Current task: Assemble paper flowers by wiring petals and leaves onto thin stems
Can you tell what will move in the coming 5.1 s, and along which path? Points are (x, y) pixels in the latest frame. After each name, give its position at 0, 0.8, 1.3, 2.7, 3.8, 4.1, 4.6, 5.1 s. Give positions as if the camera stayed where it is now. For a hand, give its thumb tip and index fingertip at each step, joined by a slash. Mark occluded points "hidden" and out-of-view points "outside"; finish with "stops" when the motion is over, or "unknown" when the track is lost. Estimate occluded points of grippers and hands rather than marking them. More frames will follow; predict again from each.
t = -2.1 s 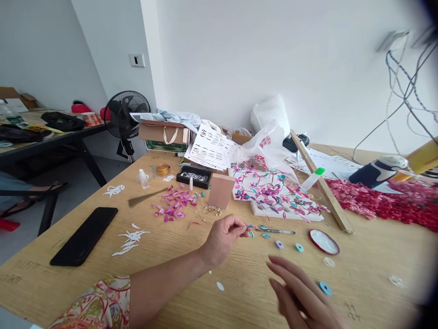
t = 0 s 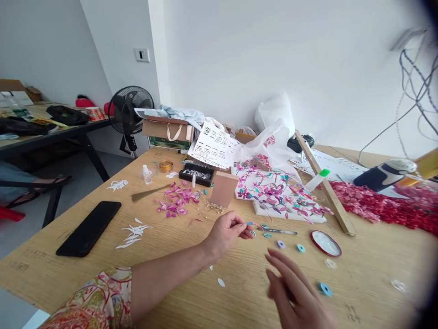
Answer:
teal and pink thread-wrapped petal on thin wire: (250, 225) (255, 242) (266, 265) (249, 223) (242, 217) (246, 220) (252, 223) (251, 223)
left hand: (251, 222)/(246, 227) (253, 242)/(249, 243) (260, 258)/(261, 262) (244, 221)/(245, 226) (238, 216)/(238, 222) (242, 219)/(243, 226) (242, 226)/(244, 227) (248, 226)/(250, 228)
right hand: (262, 267)/(258, 250) (260, 239)/(257, 248) (269, 236)/(265, 242) (261, 278)/(254, 260) (239, 221)/(239, 221) (246, 222)/(247, 221) (254, 222)/(255, 226) (252, 224)/(251, 227)

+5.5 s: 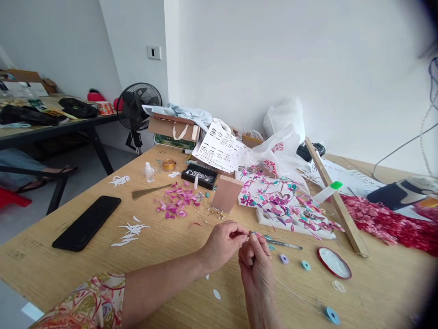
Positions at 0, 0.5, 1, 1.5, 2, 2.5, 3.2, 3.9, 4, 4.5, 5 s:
teal and pink thread-wrapped petal on thin wire: (251, 233) (250, 233) (249, 234) (243, 237) (248, 235) (255, 244) (260, 250) (262, 258) (263, 249) (259, 242) (253, 233)
left hand: (247, 235)/(250, 238) (247, 235)/(248, 237) (243, 234)/(245, 238) (238, 236)/(235, 241) (240, 235)/(240, 240) (248, 242)/(249, 246) (253, 246)/(253, 255) (257, 254)/(257, 261) (254, 247)/(255, 254) (257, 239)/(252, 243) (248, 231)/(248, 235)
right hand: (252, 234)/(252, 237) (251, 234)/(251, 238) (249, 234)/(250, 238) (239, 243)/(238, 248) (238, 269)/(234, 277) (243, 249)/(245, 263) (245, 255)/(245, 270) (251, 254)/(251, 268) (241, 276)/(240, 292) (246, 280)/(240, 290) unknown

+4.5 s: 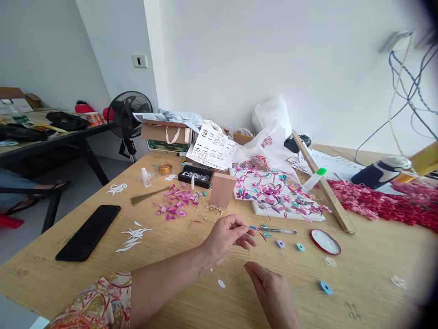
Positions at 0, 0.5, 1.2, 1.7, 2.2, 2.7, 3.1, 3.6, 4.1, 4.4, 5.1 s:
teal and pink thread-wrapped petal on thin wire: (254, 228) (248, 222) (250, 231) (252, 231) (260, 257) (257, 235) (263, 246) (268, 258) (252, 235) (255, 237) (248, 228)
left hand: (252, 226)/(248, 230) (244, 220)/(244, 225) (243, 231)/(247, 235) (245, 231)/(246, 235) (255, 251)/(257, 258) (250, 234)/(253, 240) (257, 245)/(257, 249) (261, 251)/(260, 256) (255, 230)/(249, 234) (258, 230)/(250, 233) (249, 224)/(243, 226)

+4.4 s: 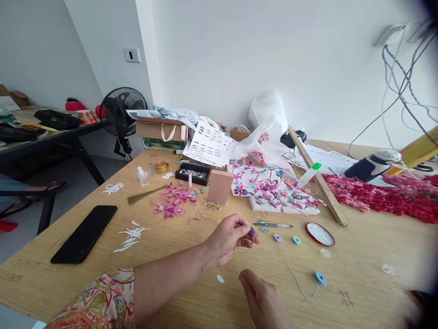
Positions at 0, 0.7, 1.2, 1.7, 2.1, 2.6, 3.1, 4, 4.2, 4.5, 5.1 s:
teal and pink thread-wrapped petal on thin wire: (253, 232) (246, 224) (245, 224) (251, 230) (255, 230) (257, 229) (255, 229) (242, 206) (236, 204) (238, 207) (246, 218)
left hand: (256, 226)/(248, 229) (247, 219)/(241, 222) (247, 219)/(240, 224) (248, 224)/(247, 230) (252, 228)/(249, 233) (255, 229)/(255, 233) (257, 227)/(252, 234) (241, 208)/(239, 213) (234, 207)/(233, 211) (237, 209)/(235, 213) (245, 217)/(243, 224)
right hand: (245, 276)/(243, 292) (224, 277)/(221, 296) (241, 289)/(236, 288) (246, 236)/(249, 242) (256, 232)/(254, 236) (260, 231)/(258, 235) (256, 230)/(254, 234) (243, 252)/(243, 235) (246, 257)/(245, 269) (248, 260)/(248, 273) (295, 248)/(289, 241)

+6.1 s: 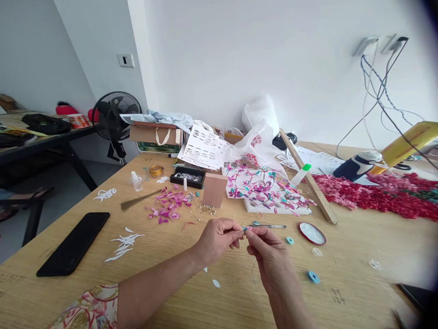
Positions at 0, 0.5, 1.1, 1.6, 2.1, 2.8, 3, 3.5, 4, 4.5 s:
teal and pink thread-wrapped petal on thin wire: (245, 229) (246, 230) (244, 233) (244, 236) (243, 237) (238, 232) (238, 228) (237, 229) (233, 233) (233, 230)
left hand: (246, 232)/(247, 239) (246, 235)/(251, 240) (244, 239)/(247, 244) (244, 240)/(244, 243) (243, 242)/(243, 243) (240, 235)/(239, 238) (237, 232)/(236, 234) (240, 235)/(237, 237) (234, 237)/(232, 239) (233, 233)/(232, 236)
right hand: (247, 231)/(251, 236) (247, 231)/(251, 235) (248, 230)/(248, 232) (250, 230)/(249, 239) (245, 232)/(245, 237) (238, 227)/(242, 234) (248, 220)/(243, 225) (240, 226)/(239, 228) (235, 231)/(236, 238) (239, 229)/(237, 232)

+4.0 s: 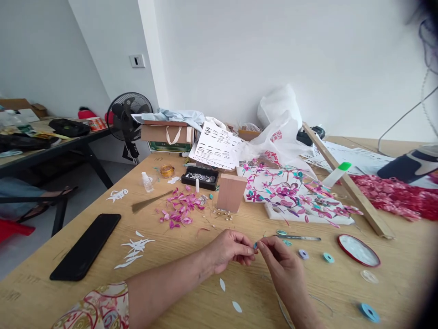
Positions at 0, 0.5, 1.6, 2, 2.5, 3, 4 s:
teal and pink thread-wrapped petal on thin wire: (256, 246) (255, 241) (244, 227) (251, 234) (253, 229) (256, 232) (255, 237)
left hand: (257, 252)/(254, 253) (256, 247)/(254, 249) (247, 234)/(246, 235) (255, 241)/(253, 239) (256, 238)/(254, 240) (260, 242)/(258, 245) (259, 243)/(257, 244)
right hand: (258, 243)/(258, 251) (263, 242)/(260, 245) (259, 247)/(262, 258) (253, 244)/(255, 233) (245, 242)/(249, 250) (248, 245)/(248, 255) (256, 241)/(258, 235)

